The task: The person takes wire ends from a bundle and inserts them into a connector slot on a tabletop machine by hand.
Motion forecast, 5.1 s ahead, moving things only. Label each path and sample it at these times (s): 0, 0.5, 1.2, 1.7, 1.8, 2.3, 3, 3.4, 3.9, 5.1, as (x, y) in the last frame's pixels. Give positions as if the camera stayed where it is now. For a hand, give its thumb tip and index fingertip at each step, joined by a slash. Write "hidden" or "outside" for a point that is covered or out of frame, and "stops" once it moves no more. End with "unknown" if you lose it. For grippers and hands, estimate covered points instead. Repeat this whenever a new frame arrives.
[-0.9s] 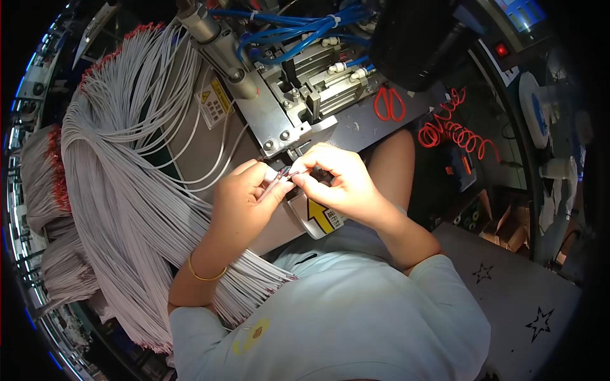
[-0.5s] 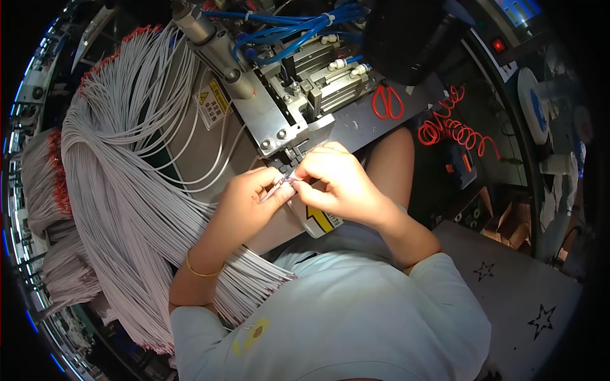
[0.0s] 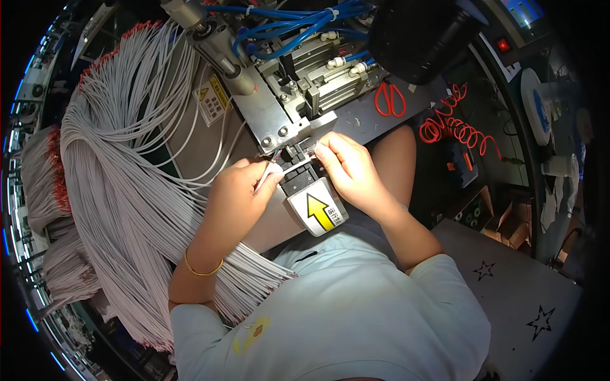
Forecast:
small bunch of white wires with red tips: (276, 170) (298, 174) (281, 175) (279, 177) (279, 176) (282, 177) (290, 167) (300, 171) (287, 172) (284, 171)
left hand: (279, 180)/(270, 176) (297, 194)/(295, 177) (292, 182)/(278, 187) (293, 182)/(283, 187) (294, 182)/(288, 187) (287, 183)/(280, 189) (283, 180)/(274, 177) (297, 188)/(289, 183) (295, 184)/(289, 174) (284, 181)/(278, 179)
right hand: (315, 150)/(320, 155) (312, 149)/(317, 150) (301, 176)/(302, 169) (300, 180)/(297, 174) (300, 179)/(297, 175) (305, 176)/(311, 177) (310, 148)/(318, 154) (310, 149)/(316, 155) (302, 173)/(305, 165) (318, 151)/(320, 154)

